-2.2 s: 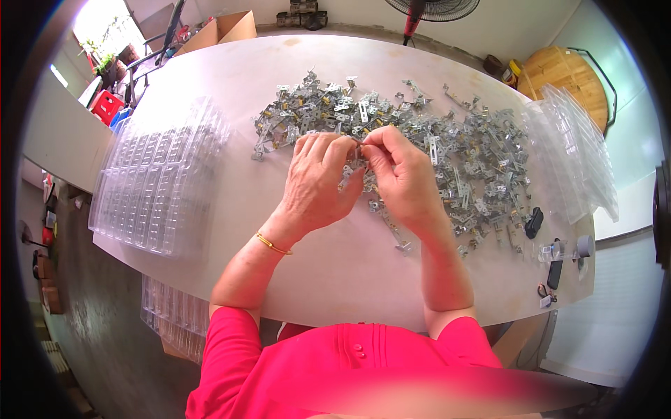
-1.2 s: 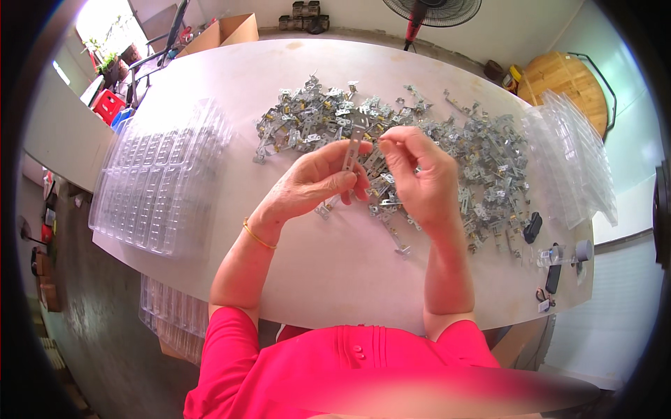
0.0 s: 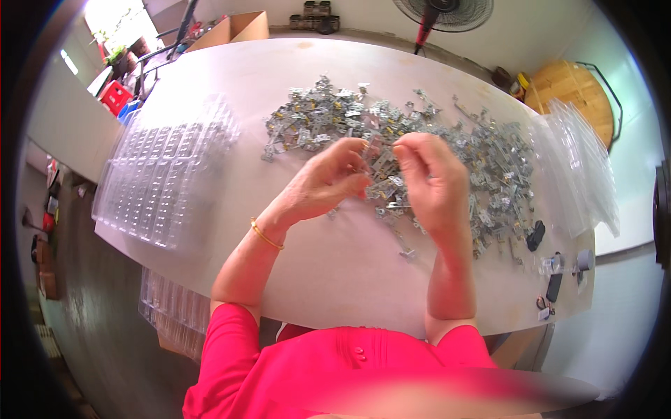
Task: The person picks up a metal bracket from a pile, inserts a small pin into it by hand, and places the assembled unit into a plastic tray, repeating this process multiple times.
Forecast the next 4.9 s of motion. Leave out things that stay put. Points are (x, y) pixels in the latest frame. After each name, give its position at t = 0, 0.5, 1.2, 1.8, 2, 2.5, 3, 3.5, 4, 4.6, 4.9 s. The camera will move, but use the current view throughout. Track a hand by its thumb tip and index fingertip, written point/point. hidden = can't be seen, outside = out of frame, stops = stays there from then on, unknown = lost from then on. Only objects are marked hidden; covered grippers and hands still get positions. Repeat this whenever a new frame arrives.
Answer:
slotted silver metal bracket: (372, 159) (392, 174) (234, 110) (98, 182) (102, 177) (108, 176) (109, 176) (111, 186) hidden hidden hidden
thin metal pin: (391, 147) hidden hidden (267, 301) (268, 300) (267, 301) (267, 301) (267, 300) (263, 306) (258, 313) (258, 313)
left hand: (364, 181)/(370, 149) (389, 200)/(396, 176) (228, 137)/(221, 130) (97, 187)/(94, 190) (101, 186)/(98, 188) (107, 182)/(104, 183) (108, 183)/(105, 184) (108, 191)/(106, 192) (104, 191)/(104, 190) (232, 195)/(230, 188) (264, 145)/(259, 147)
right hand: (397, 155)/(400, 153) (413, 146)/(410, 141) (316, 205)/(314, 201) (279, 297)/(272, 294) (278, 297)/(271, 294) unknown

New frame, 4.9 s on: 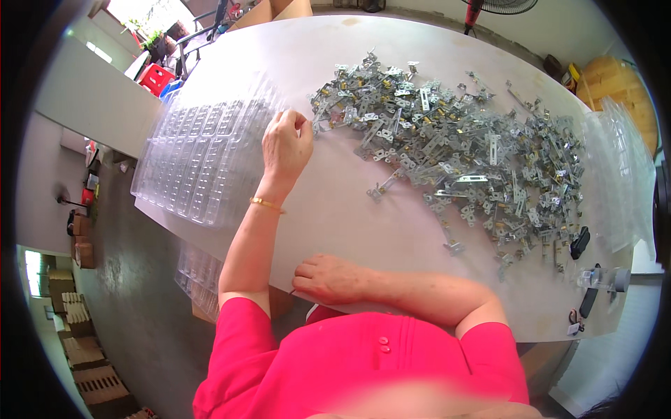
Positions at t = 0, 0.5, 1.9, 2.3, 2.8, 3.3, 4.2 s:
slotted silver metal bracket: hidden (316, 109) (318, 97) (320, 94) (308, 76) (354, 89) (424, 123)
thin metal pin: (291, 292) (290, 293) (290, 293) (290, 293) (291, 292) (353, 244) (446, 125)
left hand: (306, 124)/(301, 126) (319, 117)/(310, 118) (309, 93)/(303, 95) (317, 98)/(311, 98) (303, 84)/(299, 84) (346, 90)/(362, 81) (392, 131)/(410, 117)
right hand: (302, 293)/(306, 288) (306, 294)/(305, 287) (304, 294)/(307, 288) (302, 297)/(304, 288) (302, 296)/(305, 287) (375, 244)/(368, 240) (451, 135)/(458, 138)

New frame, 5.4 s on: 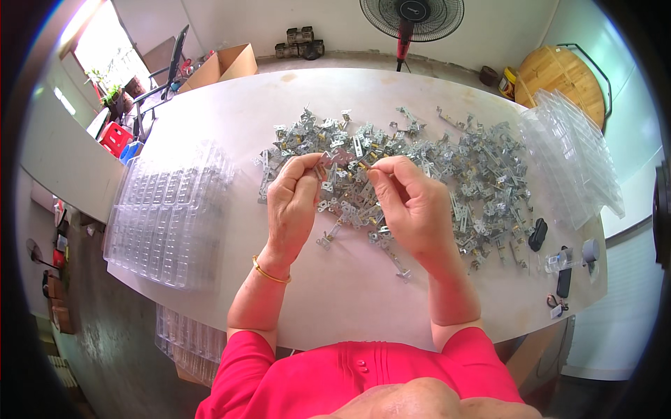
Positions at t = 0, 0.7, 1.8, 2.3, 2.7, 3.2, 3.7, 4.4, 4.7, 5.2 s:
slotted silver metal bracket: (338, 163) (340, 166) (349, 174) (348, 165) (322, 160) (336, 167) (339, 171) (338, 170) (338, 166) (346, 177)
thin metal pin: (365, 167) (364, 170) (363, 165) (392, 143) (364, 156) (344, 172) (352, 170) (368, 153) (354, 166) (357, 169)
left hand: (311, 172)/(325, 159) (313, 178)/(330, 155) (327, 185)/(343, 175) (312, 174)/(325, 146) (319, 158)/(338, 148) (332, 167)/(341, 178) (330, 175)/(332, 169) (339, 173)/(342, 184) (335, 168)/(341, 183) (335, 181)/(337, 173)
right hand: (377, 175)/(380, 173) (374, 174)/(378, 170) (379, 171)/(380, 169) (390, 153)/(385, 156) (372, 159)/(369, 165) (350, 185)/(351, 182) (353, 182)/(359, 175) (370, 171)/(374, 165) (360, 176)/(362, 172) (366, 175)/(367, 170)

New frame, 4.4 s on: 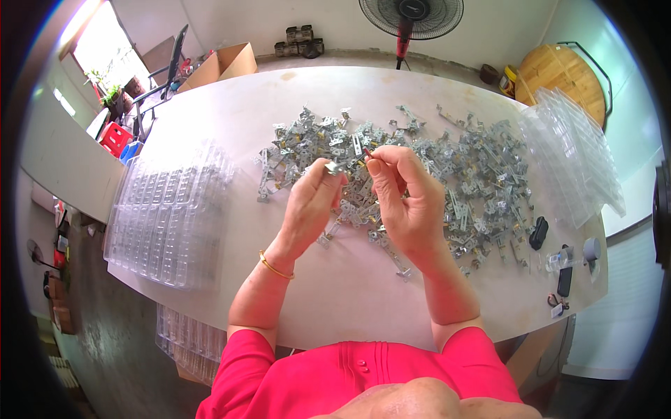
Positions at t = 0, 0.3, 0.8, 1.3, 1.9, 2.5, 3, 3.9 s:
slotted silver metal bracket: (338, 169) (337, 164) (346, 175) (355, 179) (357, 173) (351, 151) (346, 170) (350, 169)
thin metal pin: (367, 152) (353, 165) (357, 167) (364, 157) (372, 163) (358, 161) (357, 167) (356, 173)
left hand: (338, 171)/(342, 183) (334, 167)/(341, 182) (335, 179)/(336, 172) (347, 186)/(348, 180) (345, 190)/(347, 169) (342, 178)/(341, 169) (344, 178)/(336, 160) (345, 179)/(339, 160)
right hand: (369, 170)/(373, 163) (359, 175)/(361, 171) (365, 174)/(366, 168) (370, 167)/(370, 158) (381, 163)/(381, 160) (370, 169)/(373, 165) (366, 174)/(368, 170) (363, 178)/(368, 177)

